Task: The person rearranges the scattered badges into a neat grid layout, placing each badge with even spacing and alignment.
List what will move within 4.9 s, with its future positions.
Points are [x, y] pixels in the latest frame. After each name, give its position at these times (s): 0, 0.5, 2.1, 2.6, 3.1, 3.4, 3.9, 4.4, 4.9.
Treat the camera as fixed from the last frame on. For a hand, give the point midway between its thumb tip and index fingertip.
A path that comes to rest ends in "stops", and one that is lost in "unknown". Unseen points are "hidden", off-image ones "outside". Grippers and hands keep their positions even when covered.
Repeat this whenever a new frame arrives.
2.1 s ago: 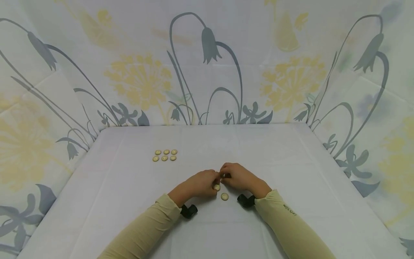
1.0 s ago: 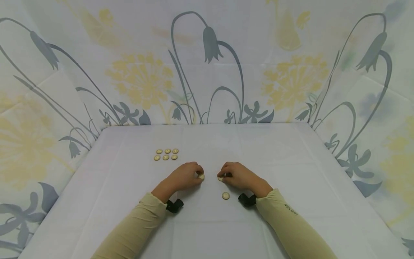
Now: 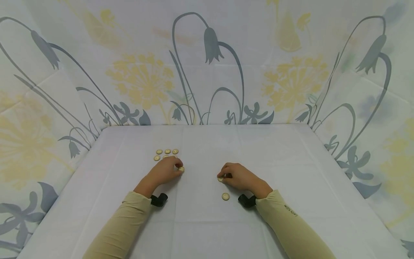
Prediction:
round gold badge: [181, 169] [173, 167] [155, 165] [155, 165] [156, 165] hidden hidden hidden [155, 166]
left hand: [185, 169] [176, 167] [159, 165] [158, 165] [160, 164] [166, 166] [173, 168] [183, 171] [198, 177]

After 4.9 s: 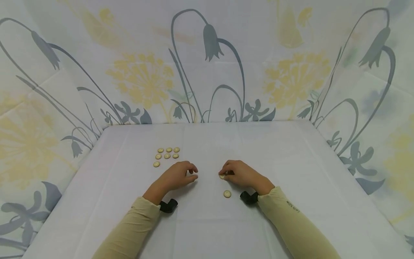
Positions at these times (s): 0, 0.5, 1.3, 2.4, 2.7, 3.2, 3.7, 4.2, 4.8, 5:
round gold badge: [227, 194] [227, 194] [227, 194] [227, 194] [227, 194] [226, 193] [222, 189] [216, 185] [205, 179] [202, 178]
left hand: [199, 175] [209, 180] [224, 190] [230, 195] [230, 194] [229, 194] [224, 189] [219, 185] [208, 180] [205, 178]

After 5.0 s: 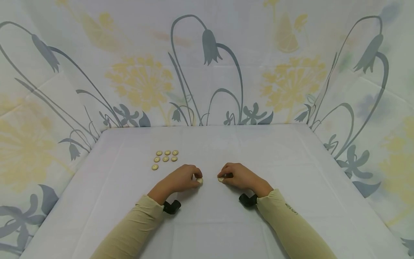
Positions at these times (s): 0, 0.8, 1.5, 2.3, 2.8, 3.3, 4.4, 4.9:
round gold badge: [200, 181] [187, 175] [176, 170] [167, 167] stops
round gold badge: [221, 179] [220, 179] [220, 178] [219, 177] [214, 176] [205, 174] [186, 168] [180, 166]
left hand: [203, 181] [191, 176] [179, 171] [170, 166] stops
right hand: [222, 180] [221, 179] [221, 179] [220, 179] [215, 177] [206, 175] [187, 169] [181, 167]

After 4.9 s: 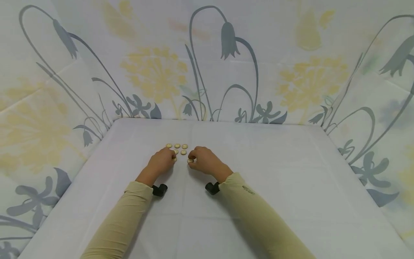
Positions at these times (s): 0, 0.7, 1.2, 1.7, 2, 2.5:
round gold badge: [190, 161] [187, 160] [184, 160] stops
right hand: [191, 162] [188, 160] [185, 159] stops

